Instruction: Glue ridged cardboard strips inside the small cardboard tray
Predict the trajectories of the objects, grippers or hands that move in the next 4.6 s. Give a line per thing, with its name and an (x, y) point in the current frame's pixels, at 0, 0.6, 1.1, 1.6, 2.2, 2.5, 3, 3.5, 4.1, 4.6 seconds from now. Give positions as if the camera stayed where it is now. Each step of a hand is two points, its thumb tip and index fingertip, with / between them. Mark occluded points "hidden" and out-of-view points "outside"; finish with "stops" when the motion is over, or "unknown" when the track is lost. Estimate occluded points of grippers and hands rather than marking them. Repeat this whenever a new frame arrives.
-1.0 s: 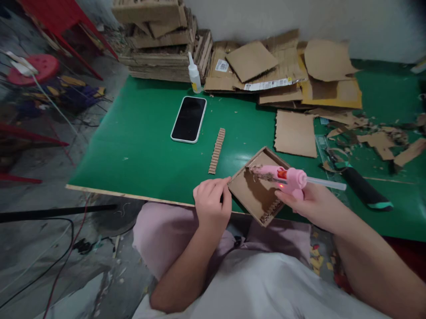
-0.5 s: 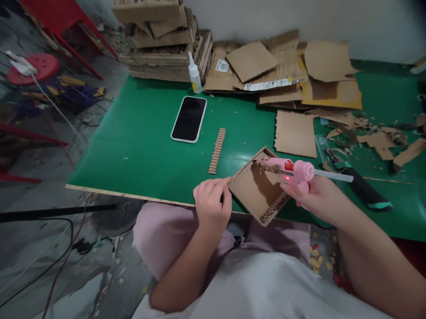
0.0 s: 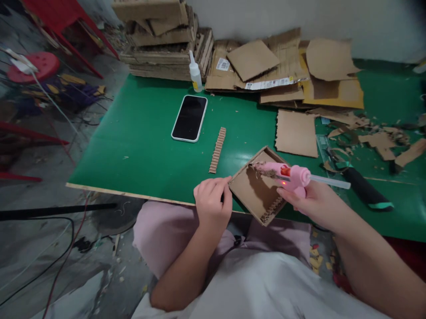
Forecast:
small cardboard tray: (263, 185) (263, 185) (263, 185) (263, 185) (262, 185) (261, 185) (267, 185) (243, 215) (232, 200) (231, 198)
pink hot glue gun: (288, 175) (273, 189) (281, 183) (295, 177) (316, 169) (283, 174) (315, 163) (327, 177) (268, 168) (269, 169)
left hand: (226, 186)/(231, 179) (226, 186)/(232, 179) (226, 186)/(232, 179) (225, 192)/(229, 180) (272, 220)/(278, 212) (272, 220)/(278, 211) (264, 221)/(275, 212) (207, 164)/(223, 163) (238, 140)/(246, 140) (235, 127)/(252, 142)
right hand: (280, 190)/(274, 182) (268, 203)/(261, 195) (273, 198)/(270, 197) unknown

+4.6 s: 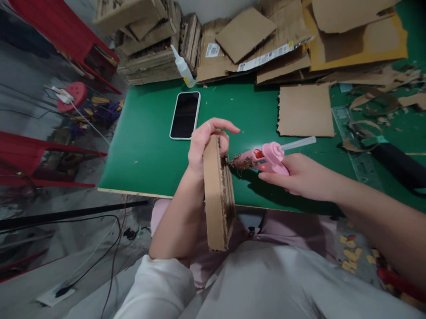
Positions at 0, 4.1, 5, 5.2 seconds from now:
pink hot glue gun: (265, 159) (265, 180) (256, 155) (254, 156)
left hand: (208, 119)/(237, 131) (183, 117)/(237, 138) (207, 117)/(239, 137) (207, 117)/(238, 137)
right hand: (259, 176)/(282, 184) (260, 196)/(273, 202) (252, 170)/(273, 179) (251, 171)/(271, 179)

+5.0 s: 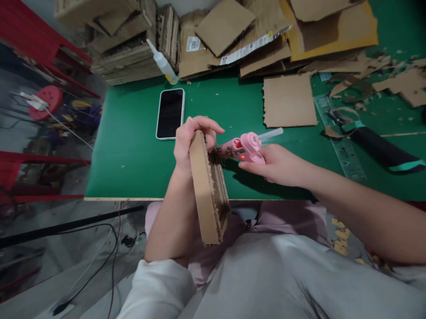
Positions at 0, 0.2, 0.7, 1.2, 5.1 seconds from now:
pink hot glue gun: (243, 149) (241, 149) (243, 157) (247, 169) hidden
left hand: (187, 113)/(223, 132) (187, 113)/(222, 132) (187, 113)/(223, 132) (176, 112)/(223, 132) (167, 113)/(221, 133)
right hand: (240, 164)/(261, 170) (239, 165)/(260, 170) (241, 173)/(258, 180) (247, 186)/(255, 190) unknown

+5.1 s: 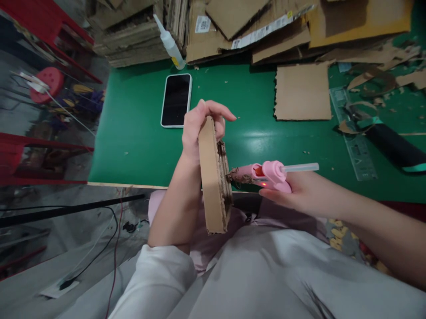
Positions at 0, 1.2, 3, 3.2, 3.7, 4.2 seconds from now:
small cardboard tray: (215, 176) (216, 178) (270, 172) (277, 162) (270, 159) (270, 159)
pink hot glue gun: hidden (258, 149) (362, 141) (362, 132) (348, 141) (347, 153)
left hand: (178, 92)/(232, 120) (197, 91)/(231, 119) (252, 203)/(238, 190) (258, 190)/(247, 188) (220, 149)/(211, 140) (207, 137)/(205, 133)

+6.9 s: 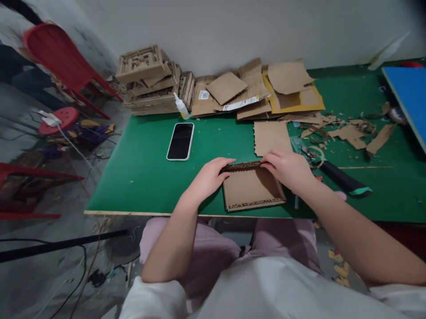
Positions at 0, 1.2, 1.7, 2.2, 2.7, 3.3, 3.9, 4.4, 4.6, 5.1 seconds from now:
ridged cardboard strip: (243, 166) (246, 166) (248, 166) (248, 166) (248, 166) (247, 166) (234, 169) (237, 167) (243, 164) (237, 167)
left hand: (229, 172)/(237, 161) (227, 171)/(240, 161) (231, 170)/(231, 171) (230, 169)/(229, 171) (230, 167)/(229, 170) (230, 169)/(228, 170) (225, 169)/(226, 164) (228, 171)/(232, 166) (235, 168)/(235, 164) (231, 174)/(229, 168)
right hand: (263, 162)/(265, 163) (267, 165)/(265, 165) (270, 165)/(269, 164) (270, 163)/(269, 164) (268, 161)/(268, 163) (268, 161)/(270, 163) (241, 170)/(240, 172) (244, 164)/(240, 163) (254, 160)/(252, 159) (243, 166)/(244, 167)

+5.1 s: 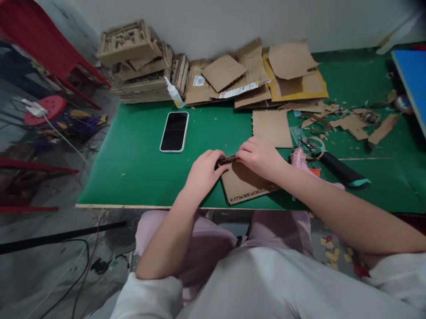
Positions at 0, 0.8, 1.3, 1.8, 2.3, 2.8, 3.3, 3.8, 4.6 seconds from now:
pink hot glue gun: (302, 164) (302, 164) (302, 164) (302, 164) (302, 164) (302, 164) (302, 164) (302, 164) (308, 174)
ridged cardboard strip: (234, 159) (233, 160) (232, 160) (232, 160) (233, 159) (242, 155) stops
left hand: (227, 166)/(225, 160) (233, 169)/(228, 148) (233, 169)/(228, 149) (232, 168)/(228, 149) (233, 167)/(228, 153) (229, 160)/(230, 161) (228, 159)/(226, 163) (228, 163)/(228, 154) unknown
right hand: (239, 157)/(241, 159) (238, 160)/(239, 161) (237, 160)/(238, 161) (236, 159)/(237, 161) (239, 159)/(241, 161) (261, 150)/(259, 152) (261, 148)/(259, 150) (274, 141)/(269, 142) (314, 186)/(311, 170)

